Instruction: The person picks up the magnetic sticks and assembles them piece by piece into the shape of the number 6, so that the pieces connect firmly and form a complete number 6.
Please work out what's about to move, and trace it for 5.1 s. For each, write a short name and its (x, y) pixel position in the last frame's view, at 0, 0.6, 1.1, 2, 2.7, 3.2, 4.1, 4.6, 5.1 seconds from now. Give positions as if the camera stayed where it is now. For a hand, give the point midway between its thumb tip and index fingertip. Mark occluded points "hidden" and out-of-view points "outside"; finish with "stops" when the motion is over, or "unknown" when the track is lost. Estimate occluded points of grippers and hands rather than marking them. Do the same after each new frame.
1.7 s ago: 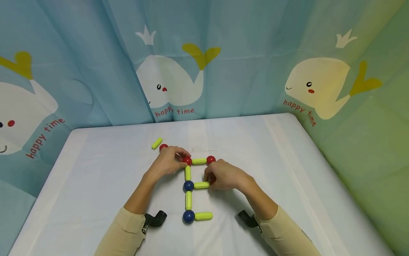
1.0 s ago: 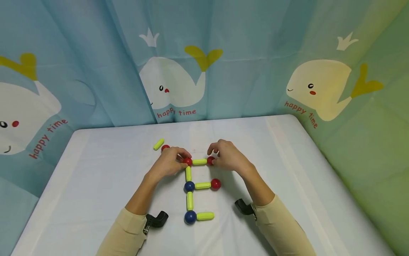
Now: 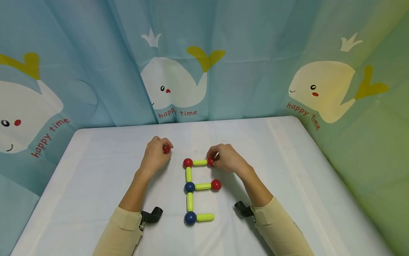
lime green magnetic stick: hidden hidden hidden (159, 144) (155, 145) (150, 148) (192, 172) (210, 190) (217, 199)
left hand: (178, 151) (174, 148) (173, 149) (166, 147) (163, 150) (159, 149) (202, 171) (220, 189) (227, 197)

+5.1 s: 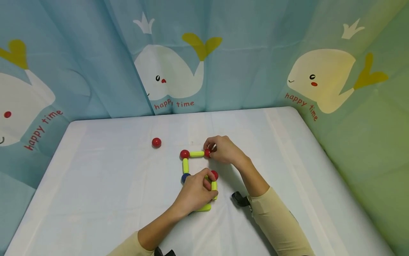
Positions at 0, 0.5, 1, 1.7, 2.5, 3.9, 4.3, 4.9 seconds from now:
red magnetic ball: (156, 143) (156, 143) (156, 143) (156, 143) (156, 143) (176, 154) (182, 162) (194, 172)
left hand: (224, 188) (225, 186) (224, 188) (208, 168) (168, 140) (187, 155) (194, 162) (205, 173)

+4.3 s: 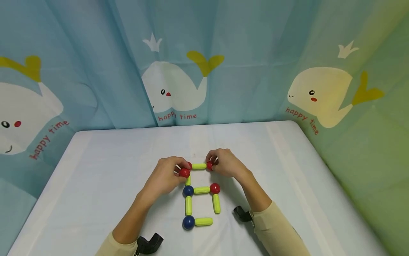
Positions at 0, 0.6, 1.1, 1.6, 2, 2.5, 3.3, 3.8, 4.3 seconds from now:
red magnetic ball: (184, 174) (196, 184) (205, 196) (216, 212) (218, 218) stops
left hand: (196, 174) (207, 186) (217, 198) (225, 214) (228, 221) (228, 222) (224, 220) stops

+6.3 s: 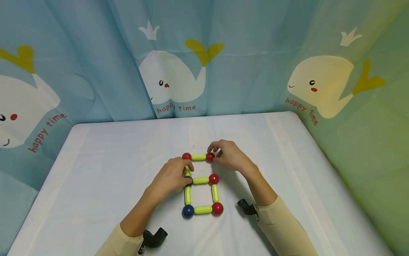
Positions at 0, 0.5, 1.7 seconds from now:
lime green magnetic stick: (215, 193) (215, 193) (213, 179)
red magnetic ball: (217, 208) (217, 208) (215, 192)
magnetic stick and ball assembly: (197, 181) (197, 181) (196, 168)
left hand: (200, 177) (198, 182) (198, 168)
right hand: (219, 158) (219, 180) (217, 167)

